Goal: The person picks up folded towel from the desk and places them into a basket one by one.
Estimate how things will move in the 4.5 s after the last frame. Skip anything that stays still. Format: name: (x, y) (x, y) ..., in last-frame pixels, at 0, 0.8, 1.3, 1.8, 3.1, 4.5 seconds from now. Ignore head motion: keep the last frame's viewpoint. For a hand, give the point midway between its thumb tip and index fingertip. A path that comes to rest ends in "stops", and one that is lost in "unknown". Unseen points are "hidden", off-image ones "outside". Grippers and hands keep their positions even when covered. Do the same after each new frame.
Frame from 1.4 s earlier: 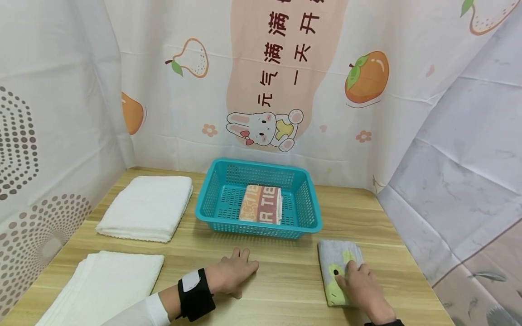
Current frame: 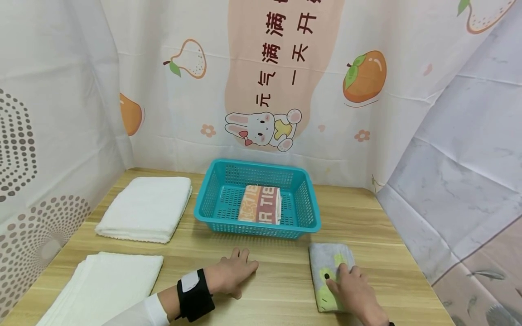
gray folded towel with green frog: (333, 275) (325, 276) (319, 276) (316, 277) (298, 281) (279, 284)
right hand: (341, 279) (332, 281) (327, 281) (327, 280) (310, 285) (292, 285)

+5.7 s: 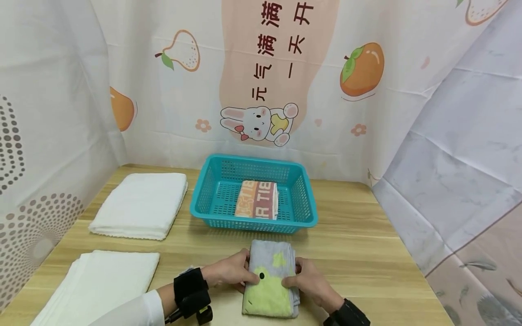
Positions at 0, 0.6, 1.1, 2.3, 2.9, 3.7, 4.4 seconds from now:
gray folded towel with green frog: (272, 277) (265, 276) (264, 277) (262, 283) (263, 275) (263, 258) (262, 237)
left hand: (261, 274) (256, 271) (259, 270) (256, 272) (254, 266) (252, 248) (252, 228)
right hand: (290, 276) (283, 269) (284, 269) (278, 277) (279, 273) (280, 256) (278, 236)

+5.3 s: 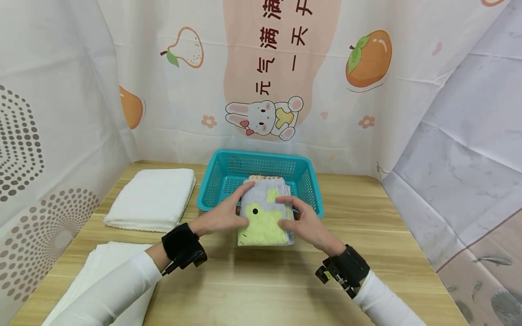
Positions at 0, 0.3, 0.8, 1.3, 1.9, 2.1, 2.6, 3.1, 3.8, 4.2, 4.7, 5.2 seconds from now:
gray folded towel with green frog: (266, 212) (266, 202) (266, 195) (267, 190) (268, 185) (267, 184) (268, 184) (268, 185) (266, 188) stops
left hand: (256, 202) (257, 193) (259, 186) (260, 184) (264, 186) (264, 185) (264, 187) (263, 192) (260, 194) (261, 196) stops
right hand: (282, 212) (283, 204) (283, 197) (281, 192) (282, 188) (283, 186) (282, 185) (282, 187) (280, 194) stops

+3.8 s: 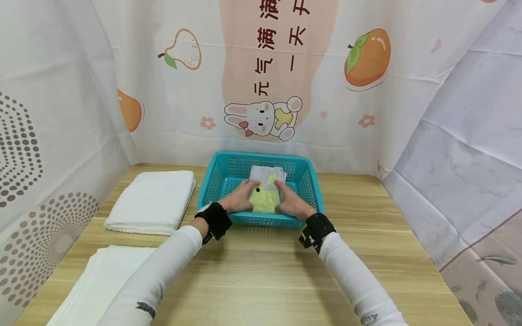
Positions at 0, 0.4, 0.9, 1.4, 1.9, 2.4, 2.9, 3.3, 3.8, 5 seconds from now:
left hand: (260, 196) (261, 197) (262, 197) (262, 201) (262, 202) (262, 203) (261, 199) (265, 194) (266, 195) (263, 255)
right hand: (280, 195) (279, 197) (279, 197) (281, 198) (283, 199) (284, 201) (283, 202) (282, 195) (279, 203) (276, 258)

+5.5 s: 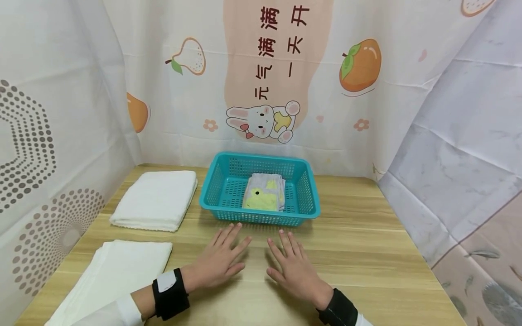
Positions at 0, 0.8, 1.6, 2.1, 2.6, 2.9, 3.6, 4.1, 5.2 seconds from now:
white folded towel: (115, 281) (115, 281) (115, 281) (118, 282) (118, 282) (120, 282) (132, 281) (139, 279) (157, 278)
left hand: (251, 252) (193, 242) (133, 246) (122, 248) (125, 251) (126, 251) (136, 250) (141, 249) (158, 246)

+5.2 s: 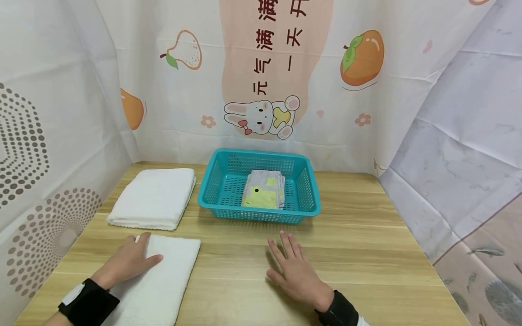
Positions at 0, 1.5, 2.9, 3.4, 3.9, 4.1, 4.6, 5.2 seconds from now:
white folded towel: (153, 282) (177, 278) (189, 278) (194, 272) (200, 270) (203, 270) (209, 271) (212, 272)
left hand: (156, 246) (180, 245) (190, 245) (191, 246) (183, 256) (189, 255) (195, 255) (199, 255)

